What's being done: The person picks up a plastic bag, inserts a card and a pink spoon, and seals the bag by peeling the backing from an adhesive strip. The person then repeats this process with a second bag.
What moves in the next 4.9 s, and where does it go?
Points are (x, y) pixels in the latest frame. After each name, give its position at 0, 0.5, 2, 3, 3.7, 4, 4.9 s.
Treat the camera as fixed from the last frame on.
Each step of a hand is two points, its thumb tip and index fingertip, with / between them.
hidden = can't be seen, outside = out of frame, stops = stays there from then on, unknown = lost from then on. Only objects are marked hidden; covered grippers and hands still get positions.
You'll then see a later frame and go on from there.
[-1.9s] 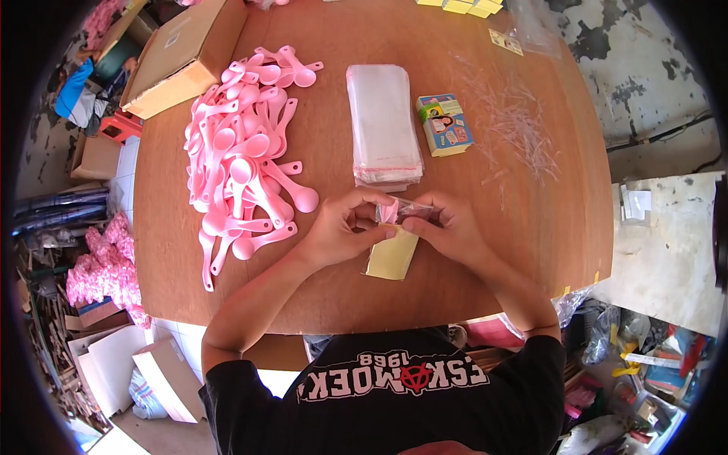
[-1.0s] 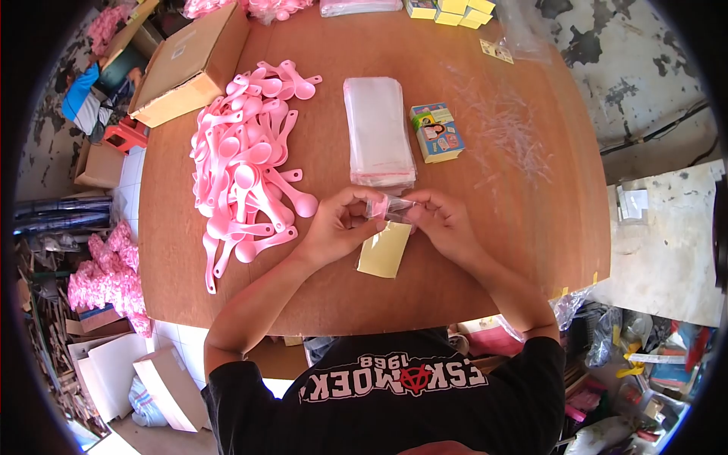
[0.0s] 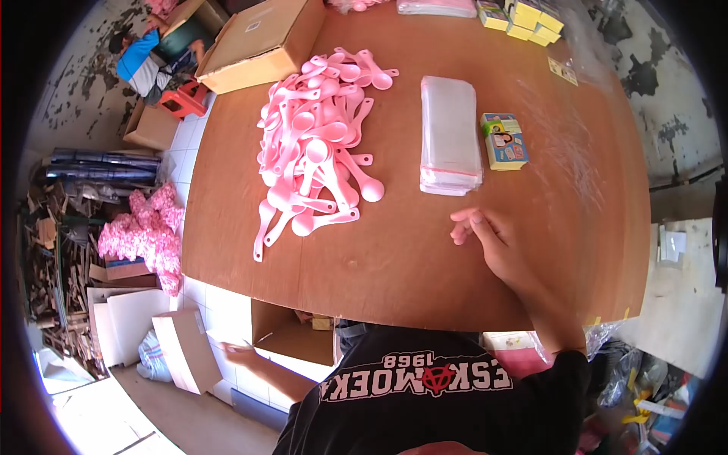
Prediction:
left hand: (217, 341)/(213, 334) (162, 292)/(151, 291) unknown
right hand: (476, 210)/(456, 214) (454, 203)/(459, 167) (449, 206)/(455, 166) (449, 211)/(458, 169) unknown

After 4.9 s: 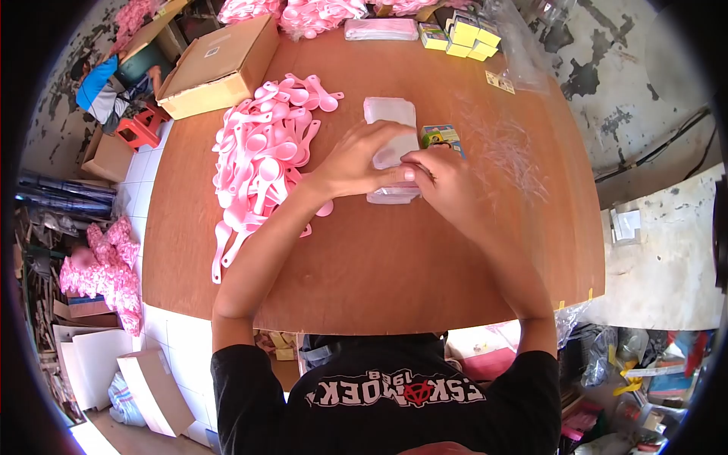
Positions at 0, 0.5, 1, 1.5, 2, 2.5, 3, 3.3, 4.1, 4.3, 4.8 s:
clear plastic bag: (395, 150) (396, 155) (402, 164) (395, 141) (386, 105) (392, 138) (387, 155) (384, 154) (337, 122) (324, 106) (339, 109)
printed card with yellow back: (441, 138) (441, 138) (441, 138) (440, 144) (455, 142) (448, 58) (429, 90) (399, 121) (307, 145) (285, 140) (290, 143)
pink plastic spoon: (322, 206) (322, 206) (322, 206) (322, 206) (322, 206) (322, 206) (322, 206) (322, 206) (322, 206) (322, 206) (311, 191)
left hand: (400, 176)/(411, 131) (398, 156)/(407, 117) (398, 168)/(410, 130) (401, 111)/(405, 106) (377, 79)/(378, 66) (404, 105)/(407, 85) (414, 110)/(418, 92) (417, 109)/(424, 91) (349, 109)/(353, 74) (319, 97)/(316, 58) (324, 99)/(325, 55)
right hand: (412, 159)/(410, 157) (419, 143)/(421, 141) (417, 147)/(417, 146) (454, 151)/(454, 141) (475, 151)/(471, 141) (494, 62)/(491, 52) (464, 82)/(462, 76) (430, 106)/(424, 101) (390, 107)/(393, 91) (322, 168)/(321, 163) (309, 187)/(296, 170)

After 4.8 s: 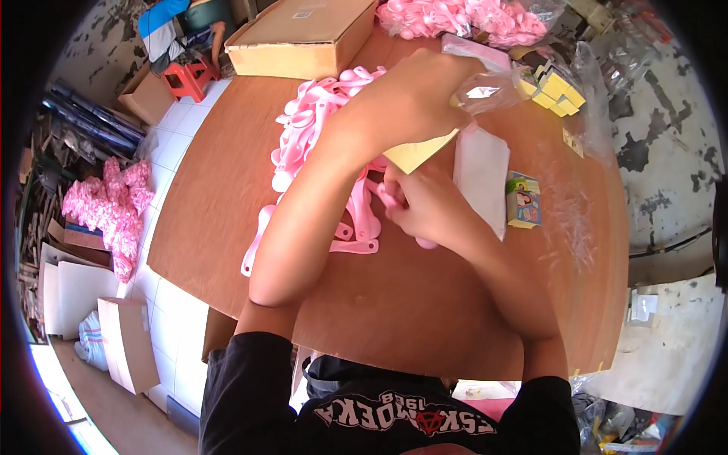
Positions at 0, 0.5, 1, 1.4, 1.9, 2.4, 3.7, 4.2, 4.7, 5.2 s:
clear plastic bag: (444, 125) (471, 145) (497, 183) (508, 190) (562, 181) (546, 202) (525, 181) (535, 182) (537, 168) (536, 192)
printed card with yellow back: (421, 148) (443, 166) (485, 192) (497, 205) (562, 198) (543, 221) (518, 198) (530, 198) (531, 188) (535, 206)
pink plastic spoon: (394, 205) (602, 143) (556, 140) (542, 158) (561, 175) (546, 199) (531, 168) (534, 169) (536, 140) (542, 144)
thin adhesive backing strip: hidden hidden hidden hidden hidden (576, 159) (594, 158) hidden hidden hidden
left hand: (466, 113)/(479, 65) (500, 153)/(509, 117) (538, 187)/(551, 142) (548, 187)/(554, 148) (560, 182)/(567, 135) (564, 174)/(570, 164) (548, 136)/(553, 124) (561, 148)/(564, 127) (558, 156)/(557, 143) (553, 121)/(561, 120)
right hand: (398, 201)/(389, 176) (620, 144)/(631, 119) (580, 133)/(598, 120) (573, 142)/(571, 133) (605, 161)/(601, 148) (590, 168)/(592, 157) (603, 158)/(601, 153) (578, 154)/(570, 145) (582, 154)/(575, 143) (590, 154)/(585, 140)

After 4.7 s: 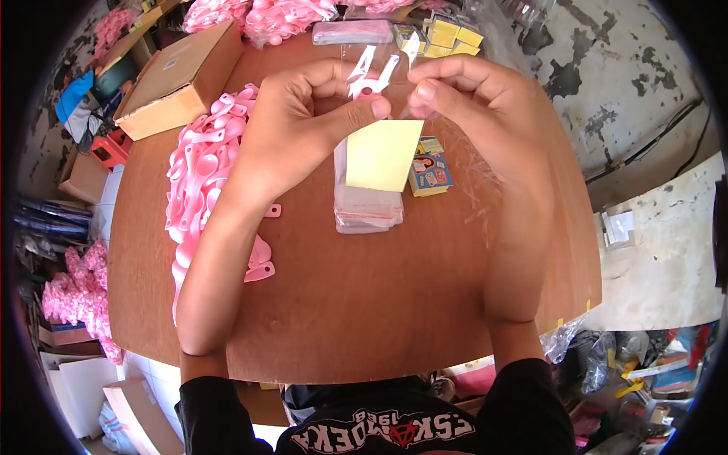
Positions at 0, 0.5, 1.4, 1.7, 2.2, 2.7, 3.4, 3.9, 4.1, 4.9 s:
clear plastic bag: (384, 127) (389, 156) (387, 158) (383, 146) (217, 412) (279, 409) hidden hidden hidden hidden
printed card with yellow back: (382, 154) (391, 174) (388, 173) (383, 164) (217, 412) (279, 409) hidden hidden hidden hidden
clear plastic bag: (366, 196) (366, 196) (366, 196) (366, 196) (366, 196) (366, 196) (369, 168) (364, 221) (369, 223) (370, 209)
left hand: (385, 103)/(387, 87) (349, 65)/(372, 58) (353, 97)/(368, 85) (367, 121)/(372, 70) (196, 424)/(179, 411) (240, 422)/(230, 399) (338, 213)/(349, 198) (358, 226)/(368, 221) (360, 224)/(365, 217) (355, 212)/(360, 208)
right hand: (422, 85)/(413, 76) (434, 80)/(420, 65) (431, 101)/(417, 89) (414, 113)/(413, 77) (504, 80)/(485, 49) (390, 169)/(385, 131) (380, 248)/(382, 202) (437, 204)/(430, 176) (443, 186)/(438, 163) (439, 180)/(440, 174)

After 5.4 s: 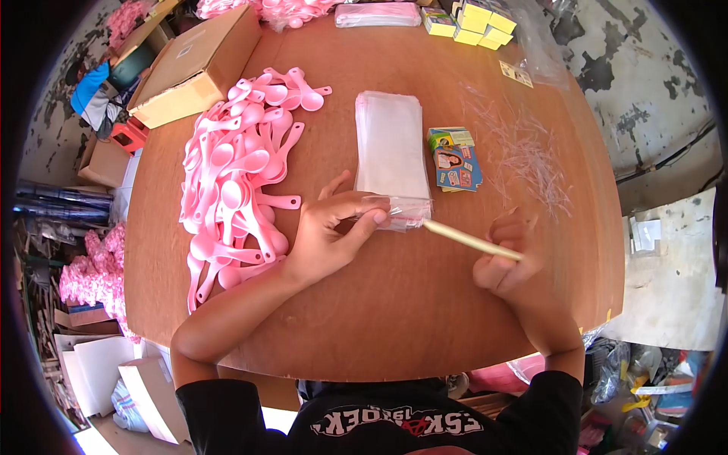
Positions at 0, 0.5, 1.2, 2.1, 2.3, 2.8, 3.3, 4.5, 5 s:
clear plastic bag: (398, 212) (397, 225) (395, 225) (395, 224) (396, 226) (394, 227) (408, 295) (374, 295) (372, 292)
printed card with yellow back: (471, 240) (457, 230) (447, 229) (451, 234) (454, 227) (430, 234) (429, 254) (410, 243) (382, 278)
left hand: (379, 213)/(384, 210) (387, 233)/(391, 230) (387, 231)/(391, 223) (385, 233)/(386, 229) (388, 239)/(387, 235) (391, 239)/(389, 235) (411, 284)/(409, 279) (398, 247)/(406, 238) (398, 248)/(407, 240)
right hand: (493, 240)/(498, 241) (485, 238)/(486, 232) (482, 229)/(476, 221) (485, 233)/(475, 225) (487, 227)/(478, 216) (465, 223)/(468, 213) (452, 224)/(453, 207) (436, 217)/(430, 206) (417, 256)/(411, 244)

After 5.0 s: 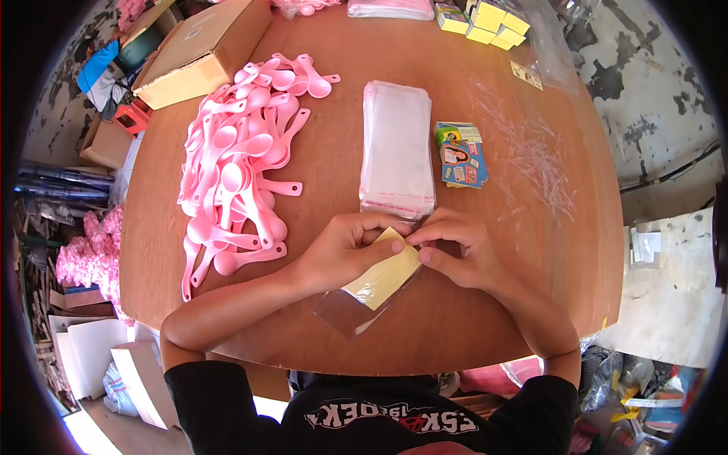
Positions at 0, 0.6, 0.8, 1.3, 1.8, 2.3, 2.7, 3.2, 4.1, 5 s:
clear plastic bag: (370, 284) (370, 290) (369, 292) (373, 293) (374, 296) (375, 305) (376, 304) (367, 299) (385, 273) (380, 288)
printed card with yellow back: (381, 271) (376, 286) (369, 292) (368, 301) (367, 306) (374, 304) (375, 304) (362, 307) (378, 283) (373, 294)
pink plastic spoon: (254, 212) (254, 212) (254, 212) (254, 212) (254, 212) (255, 214) (259, 218) (427, 187) (447, 259) (445, 215)
left hand: (400, 241)/(409, 233) (405, 253)/(414, 241) (405, 256)/(413, 241) (408, 273)/(417, 235) (402, 273)/(416, 241) (429, 258)/(436, 229) (408, 277)/(415, 248) (401, 273)/(413, 245) (401, 254)/(406, 212) (398, 259)/(408, 213)
right hand: (419, 250)/(413, 237) (419, 279)/(403, 259) (417, 292)/(402, 272) (408, 279)/(396, 273) (431, 228)/(422, 212) (255, 234)/(239, 221) (255, 238)/(243, 222) (406, 202)/(392, 187) (460, 238)/(448, 238) (466, 198)/(467, 198)

